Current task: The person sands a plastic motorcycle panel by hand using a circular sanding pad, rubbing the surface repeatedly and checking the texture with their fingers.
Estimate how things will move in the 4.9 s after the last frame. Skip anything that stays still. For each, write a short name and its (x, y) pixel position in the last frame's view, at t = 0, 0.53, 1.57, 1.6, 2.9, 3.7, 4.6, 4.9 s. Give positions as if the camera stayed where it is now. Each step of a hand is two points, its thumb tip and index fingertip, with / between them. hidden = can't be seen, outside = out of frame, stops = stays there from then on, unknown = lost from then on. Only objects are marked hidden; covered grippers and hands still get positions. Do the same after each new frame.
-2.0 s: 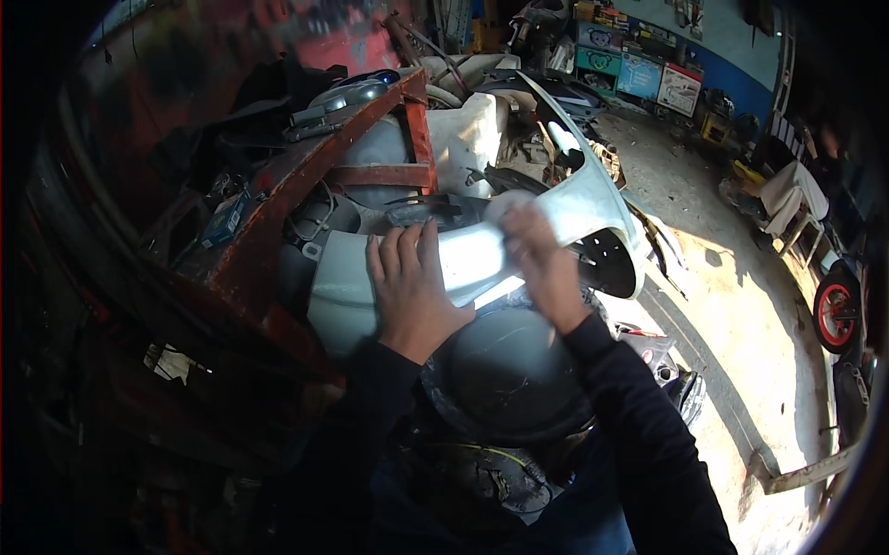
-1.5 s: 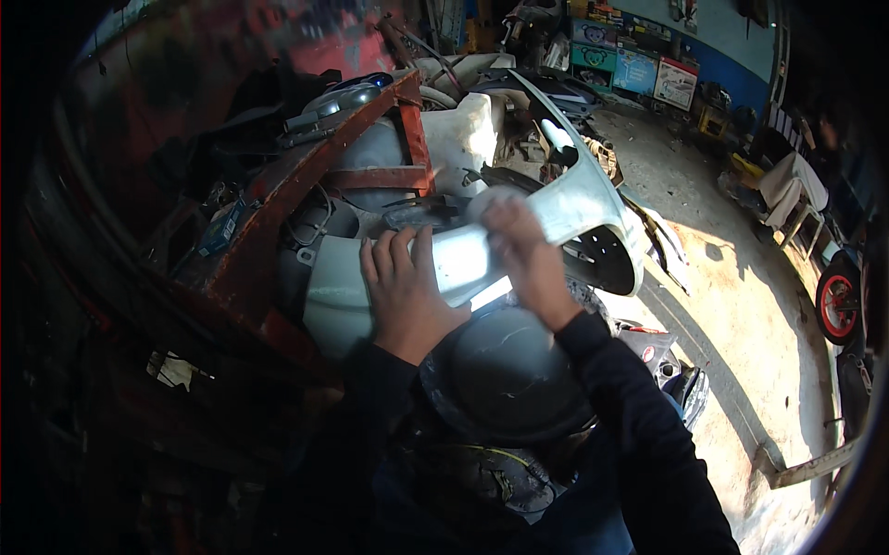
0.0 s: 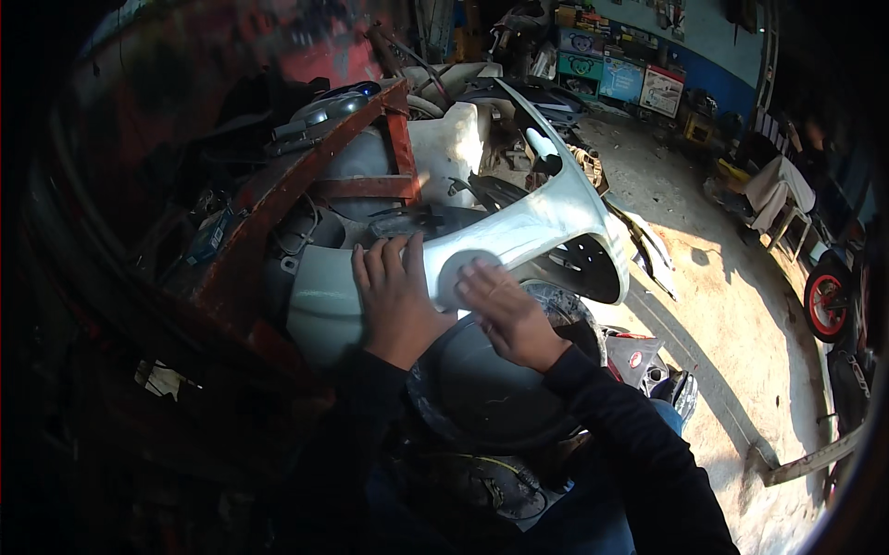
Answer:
silver plastic motorcycle panel: (479, 241) (519, 229) (444, 260) (439, 264) (436, 272) (420, 271) (449, 261) (480, 248)
round sanding pad: (468, 275) (474, 234) (493, 250) (483, 265) (473, 263) (462, 268) (358, 271) (389, 226)
left hand: (452, 301)/(421, 234) (461, 303)/(428, 236) (456, 306)/(414, 229) (444, 300)/(396, 229) (346, 258)/(354, 266) (358, 257)/(372, 250) (275, 262)/(364, 243) (262, 268)/(348, 250)
right hand: (498, 286)/(490, 253) (484, 263)/(475, 231) (502, 287)/(488, 254) (503, 288)/(487, 257) (499, 280)/(492, 247) (479, 297)/(468, 262) (389, 282)/(378, 251) (387, 282)/(377, 247)

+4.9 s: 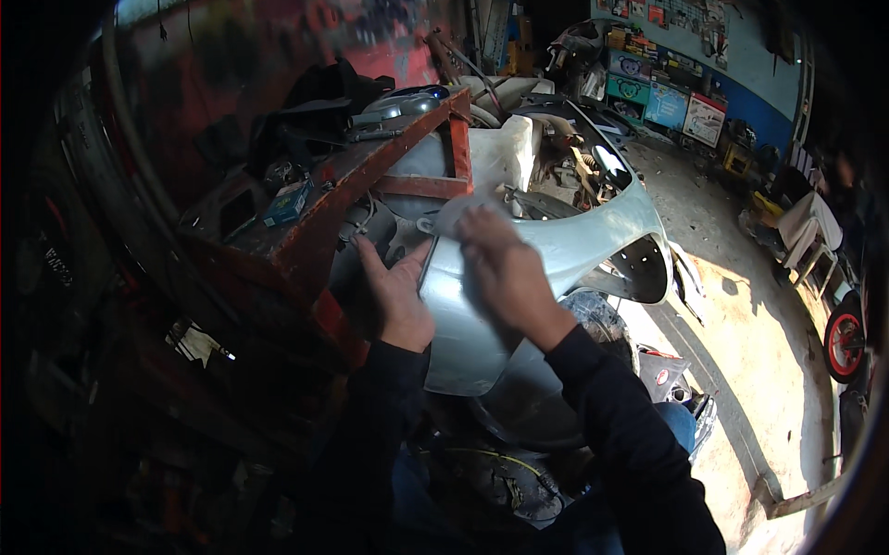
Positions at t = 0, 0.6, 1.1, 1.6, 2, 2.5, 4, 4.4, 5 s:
silver plastic motorcycle panel: (542, 250) (511, 268) (505, 253) (506, 248) (522, 247) (512, 242) (544, 246) (550, 247) (549, 255)
round sanding pad: (468, 219) (551, 239) (550, 260) (561, 248) (430, 295) (588, 222) (611, 220) (642, 229) (592, 216)
left hand: (342, 241)/(417, 239) (435, 245)/(434, 235) (396, 242)/(403, 234) (393, 236)/(401, 231) (401, 244)/(410, 240) (376, 242)/(370, 228) (480, 293)/(492, 222) (482, 298)/(492, 227) (494, 311)/(505, 241)
right hand: (460, 268)/(454, 236) (548, 283)/(541, 251) (555, 293)/(555, 263) (556, 284)/(556, 258) (447, 336)/(431, 309) (576, 249)/(579, 225) (604, 243)/(609, 225) (618, 243)/(622, 225) (603, 233)/(602, 214)

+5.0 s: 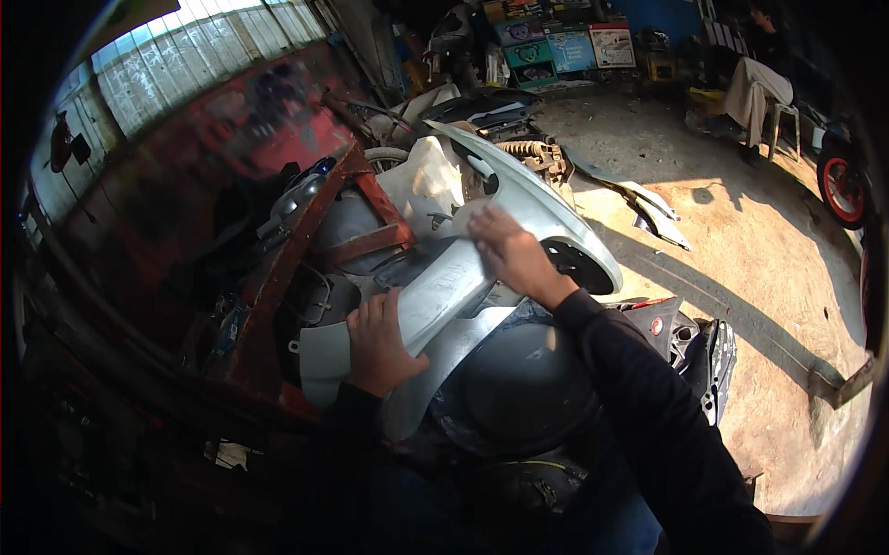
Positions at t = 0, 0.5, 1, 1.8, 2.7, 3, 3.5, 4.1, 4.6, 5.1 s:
silver plastic motorcycle panel: (447, 277) (426, 294) (424, 320) (481, 321) (481, 320) (480, 327) (494, 333) (512, 334) (498, 336) (502, 338)
round sanding pad: (476, 219) (455, 267) (501, 273) (557, 259) (543, 294) (534, 311) (556, 381) (577, 368) (561, 366) (541, 385)
left hand: (419, 350)/(397, 287) (417, 344)/(396, 283) (385, 295)/(349, 237) (402, 342)/(395, 322) (438, 352)/(420, 337) (439, 354)/(415, 340) (480, 378)/(477, 382) (471, 421)/(491, 419) (491, 391)/(467, 394) (530, 387)/(512, 357)
right hand: (495, 229)/(487, 211) (477, 276)/(462, 257) (504, 284)/(505, 277) (563, 249)/(562, 255) (544, 291)/(546, 291) (534, 312)/(532, 308) (556, 383)/(550, 383) (569, 370)/(570, 370) (564, 372)/(559, 358) (547, 391)/(545, 377)

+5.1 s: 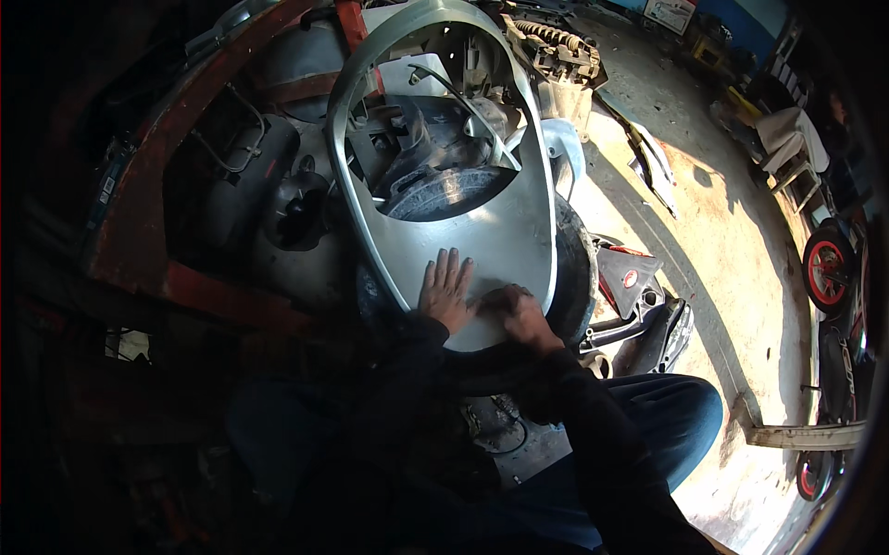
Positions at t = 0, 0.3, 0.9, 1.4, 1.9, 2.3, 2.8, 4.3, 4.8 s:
silver plastic motorcycle panel: (461, 233) (464, 235) (455, 226) (444, 187) (457, 171) (439, 177) (440, 208) (433, 235) (439, 233)
round sanding pad: (495, 302) (550, 299) (536, 286) (558, 248) (537, 263) (517, 277) (487, 298) (458, 225) (475, 240)
left hand: (480, 301)/(468, 259) (445, 286)/(413, 251) (393, 254)/(360, 240) (369, 218)/(337, 200) (377, 201)/(349, 190) (370, 214)/(346, 199) (373, 242)/(349, 235) (388, 254)/(368, 249) (390, 255)/(376, 249)
right hand: (500, 311)/(502, 295) (539, 298)/(539, 292) (548, 292)/(536, 282) (563, 261)/(558, 251) (496, 318)/(500, 311) (471, 329)/(467, 326) (485, 313)/(471, 299) (415, 265)/(438, 231) unknown

